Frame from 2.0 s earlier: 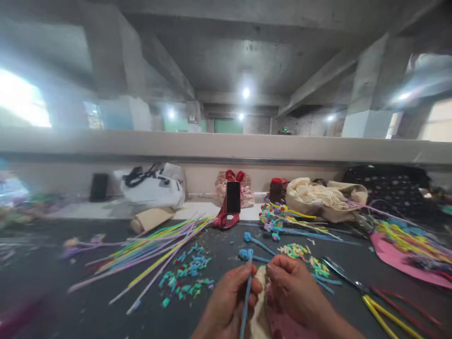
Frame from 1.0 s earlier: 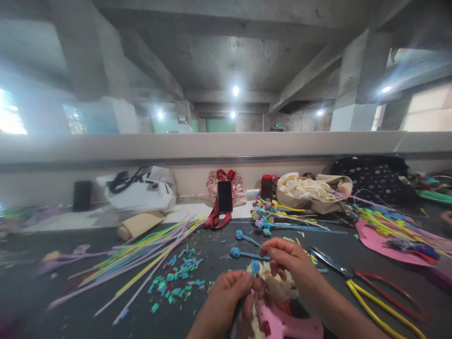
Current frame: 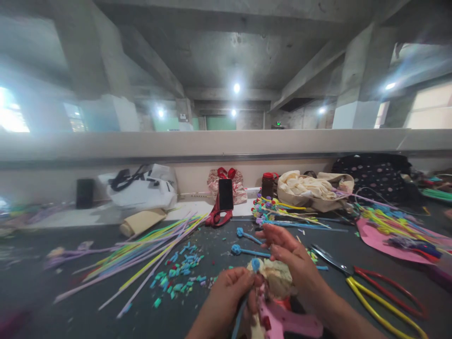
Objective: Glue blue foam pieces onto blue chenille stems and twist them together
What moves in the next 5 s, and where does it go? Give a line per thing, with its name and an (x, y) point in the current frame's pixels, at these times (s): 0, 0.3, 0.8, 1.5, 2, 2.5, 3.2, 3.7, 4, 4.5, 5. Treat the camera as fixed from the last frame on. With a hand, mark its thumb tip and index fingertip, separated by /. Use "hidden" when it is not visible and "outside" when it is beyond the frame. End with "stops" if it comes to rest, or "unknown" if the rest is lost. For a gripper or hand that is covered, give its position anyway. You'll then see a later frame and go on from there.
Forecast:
blue chenille stem with knotted head: (244, 301) (246, 305) (239, 298) (182, 312) (178, 329) (182, 313) (180, 315) (182, 320) (178, 311) (188, 316) outside
left hand: (257, 269)/(261, 287) (263, 278)/(265, 296) (252, 269)/(257, 280) (179, 328)/(185, 320) (210, 265)/(209, 270) (205, 262)/(203, 267) (203, 265)/(202, 271) (203, 266)/(204, 274) (197, 261)/(200, 272) (190, 265)/(200, 267) (182, 265)/(189, 264)
right hand: (272, 246)/(265, 230) (266, 252)/(257, 241) (273, 239)/(269, 232) (263, 261)/(278, 277) (257, 273)/(262, 284) (262, 262)/(279, 281) (247, 286)/(263, 301) (223, 283)/(223, 291) (208, 276)/(204, 280) (216, 294)/(217, 296) (240, 291)/(237, 297)

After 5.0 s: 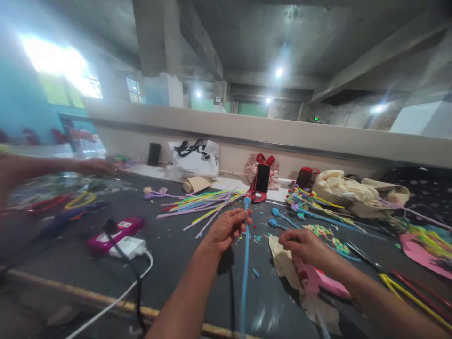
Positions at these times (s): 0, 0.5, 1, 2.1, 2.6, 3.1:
blue chenille stem with knotted head: (246, 264) (225, 260) (227, 256) (266, 263) (273, 268) (273, 251)
pink hot glue gun: (316, 280) (316, 280) (316, 280) (309, 274) (334, 247) (349, 228)
left hand: (249, 214)/(251, 215) (238, 207)/(241, 208) (239, 207)/(241, 209) (282, 238)/(279, 245) (289, 250)/(287, 257) (284, 233)/(281, 241)
right hand: (286, 245)/(282, 249) (257, 269)/(257, 271) (261, 226)/(255, 228) (330, 286)/(320, 274) (349, 257)/(337, 248) (346, 238)/(332, 238)

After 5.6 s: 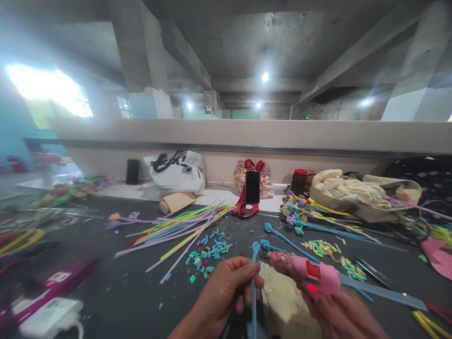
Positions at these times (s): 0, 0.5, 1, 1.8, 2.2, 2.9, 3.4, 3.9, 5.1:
blue chenille stem with knotted head: (254, 290) (201, 287) (197, 290) (192, 298) (203, 296) (209, 287) (212, 288) (211, 286) (208, 305)
left hand: (258, 263)/(259, 277) (215, 237)/(218, 238) (207, 239)/(208, 240) (215, 245)/(217, 251) (223, 249)/(223, 254) (223, 248)/(223, 251) (225, 251)/(224, 258) (223, 249)/(222, 257) (235, 269)/(232, 276)

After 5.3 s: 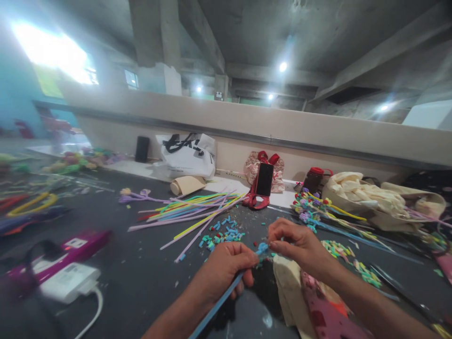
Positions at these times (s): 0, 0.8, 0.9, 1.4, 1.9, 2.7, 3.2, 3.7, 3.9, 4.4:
blue chenille stem with knotted head: (230, 290) (230, 288) (230, 286) (233, 272) (242, 273) (240, 273) (241, 271) (214, 297) (209, 300) (205, 302)
left hand: (256, 259)/(253, 267) (258, 255)/(253, 264) (257, 253)/(253, 262) (252, 244)/(253, 250) (255, 241)/(253, 250) (254, 242)/(253, 251) (248, 240)/(253, 250) (248, 240)/(250, 246) (244, 234)/(249, 242) (240, 230)/(244, 239)
right hand: (271, 244)/(274, 253) (270, 246)/(265, 247) (274, 242)/(266, 242) (264, 246)/(258, 238) (269, 224)/(263, 224) (266, 220)/(259, 225) (263, 258)/(265, 260) (285, 269)/(290, 278) (276, 280)/(274, 285) (246, 274)/(246, 275)

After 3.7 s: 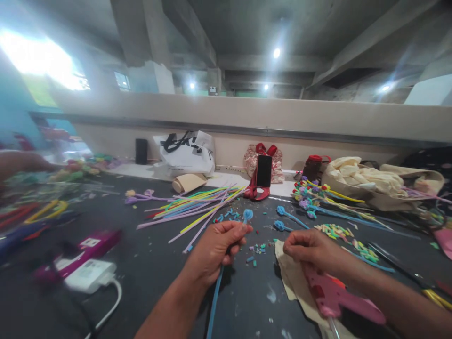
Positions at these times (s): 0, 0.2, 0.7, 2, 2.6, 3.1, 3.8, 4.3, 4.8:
blue chenille stem with knotted head: (220, 278) (216, 280) (211, 282) (232, 260) (234, 261) (235, 263) (231, 265) (233, 260) (248, 226)
small blue foam piece: hidden hidden hidden hidden (252, 227) (253, 232) (269, 235) (249, 229) hidden
left hand: (247, 227)/(250, 232) (243, 222)/(249, 228) (240, 218)/(245, 227) (249, 225)/(248, 234) (249, 226)/(249, 239) (252, 230)/(252, 245) (250, 229)/(255, 238) (252, 225)/(254, 237) (253, 233)/(255, 245)
right hand: (285, 251)/(290, 258) (278, 261)/(275, 266) (250, 259)/(249, 260) (250, 227)/(254, 235) (257, 224)/(253, 229) (256, 234)/(256, 237) (271, 235)/(274, 240) (248, 230)/(253, 240) (276, 249)/(276, 250)

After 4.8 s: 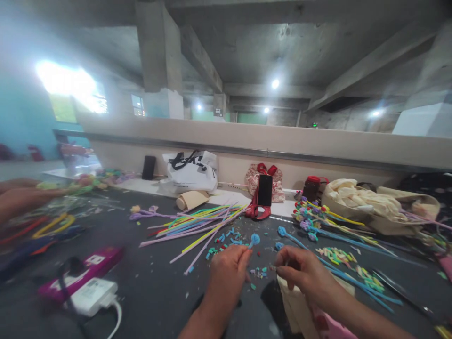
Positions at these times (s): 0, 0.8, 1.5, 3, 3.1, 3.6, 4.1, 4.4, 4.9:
blue chenille stem with knotted head: (251, 247) (257, 252) (239, 292) (240, 297) (241, 298) (244, 297) (241, 302) (240, 294) (237, 289)
left hand: (256, 254)/(257, 266) (261, 261)/(260, 275) (262, 262)/(262, 259) (255, 255)/(257, 254) (255, 254)/(258, 256) (254, 252)/(260, 263) (264, 264)/(266, 277) (261, 260)/(262, 264) (250, 253)/(248, 267)
right hand: (278, 272)/(278, 273) (294, 272)/(288, 274) (271, 275)/(268, 279) (321, 272)/(330, 291) (311, 275)/(318, 290) (272, 269)/(274, 278) (272, 273)/(275, 283) (277, 278)/(281, 288) (297, 282)/(300, 291)

